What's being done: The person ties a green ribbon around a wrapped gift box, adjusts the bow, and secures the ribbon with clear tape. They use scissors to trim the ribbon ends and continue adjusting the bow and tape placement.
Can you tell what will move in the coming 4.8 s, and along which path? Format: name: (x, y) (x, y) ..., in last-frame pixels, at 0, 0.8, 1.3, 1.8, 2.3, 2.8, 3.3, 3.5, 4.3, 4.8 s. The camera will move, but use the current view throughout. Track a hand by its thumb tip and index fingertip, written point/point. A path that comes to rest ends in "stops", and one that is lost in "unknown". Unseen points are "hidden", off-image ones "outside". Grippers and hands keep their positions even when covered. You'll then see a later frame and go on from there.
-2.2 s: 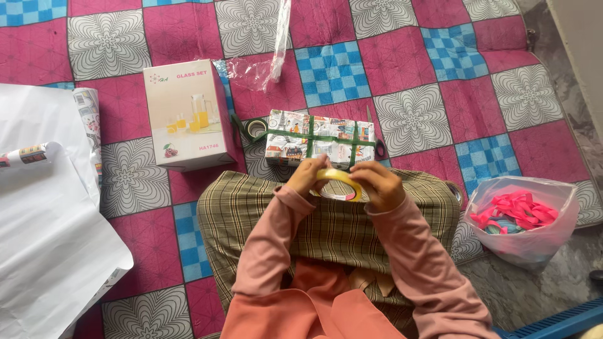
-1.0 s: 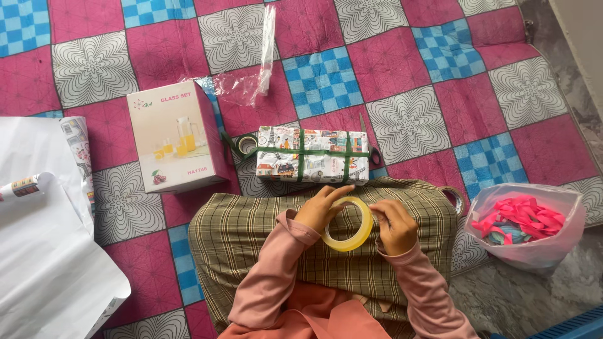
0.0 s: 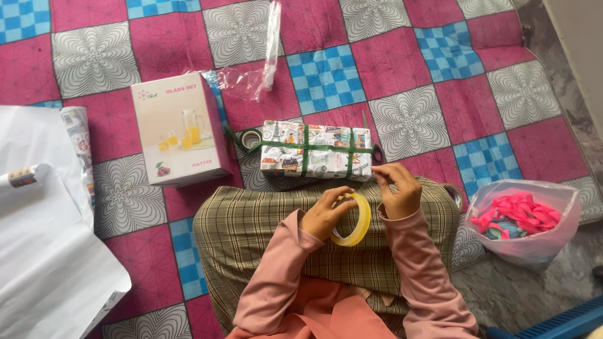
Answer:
yellowish clear tape roll: (350, 219) (333, 189) (326, 189) (327, 187) (326, 184) (326, 184) (321, 183) stops
left hand: (339, 215)/(354, 204) (339, 172)/(343, 152) (325, 182)/(330, 168) (331, 186)/(331, 166) (331, 184)/(330, 166) (332, 183)/(329, 165) (325, 184)/(326, 166) (323, 184)/(318, 166) (325, 184)/(323, 170) (324, 184)/(322, 171)
right hand: (374, 174)/(375, 167) (347, 141)/(347, 138) (336, 152)/(338, 149) (334, 147)/(335, 144) (331, 146)/(331, 143) (327, 148)/(329, 144) (337, 147)/(341, 143) (340, 160)/(340, 156) (330, 165)/(333, 161) (326, 164)/(329, 160)

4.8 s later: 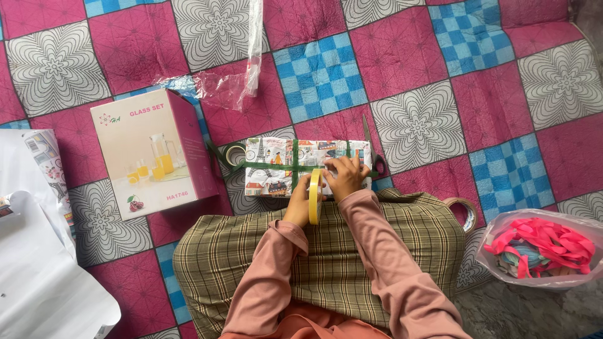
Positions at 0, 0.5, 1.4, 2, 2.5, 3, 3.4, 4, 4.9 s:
yellowish clear tape roll: (316, 196) (316, 199) (322, 199) (328, 198) (327, 197) (306, 187) (320, 195) (316, 193) (329, 196)
left hand: (320, 194)/(319, 176) (322, 195)/(318, 176) (319, 195)/(319, 168) (317, 194)/(321, 168) (318, 192)/(320, 167) (309, 189)/(316, 168) (317, 194)/(319, 170) stops

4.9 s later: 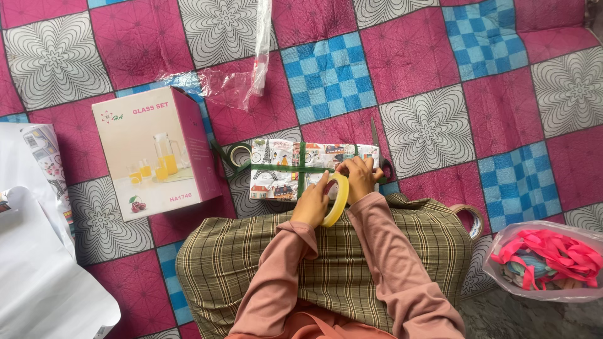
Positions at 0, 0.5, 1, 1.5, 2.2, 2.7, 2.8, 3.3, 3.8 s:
yellowish clear tape roll: (334, 200) (341, 200) (330, 200) (321, 209) (318, 197) (319, 198) (318, 197) (314, 195) (314, 200)
black-handled scissors: (382, 153) (382, 153) (382, 153) (382, 153) (382, 153) (379, 155) (379, 151) (383, 151) (375, 203)
left hand: (325, 196)/(326, 171) (327, 196)/(329, 176) (331, 200)/(332, 185) (328, 201)/(327, 185) (323, 199)/(325, 187) (320, 198)/(323, 185) (320, 199)/(323, 186) (315, 198)/(319, 183) (314, 200)/(318, 182)
right hand: (334, 175)/(339, 173) (339, 186)/(330, 171) (357, 184)/(335, 168) (357, 186)/(338, 172) (400, 156)/(393, 144) (379, 167)/(384, 154) (378, 167)/(381, 153) (390, 161)/(389, 148) (389, 212)/(371, 203)

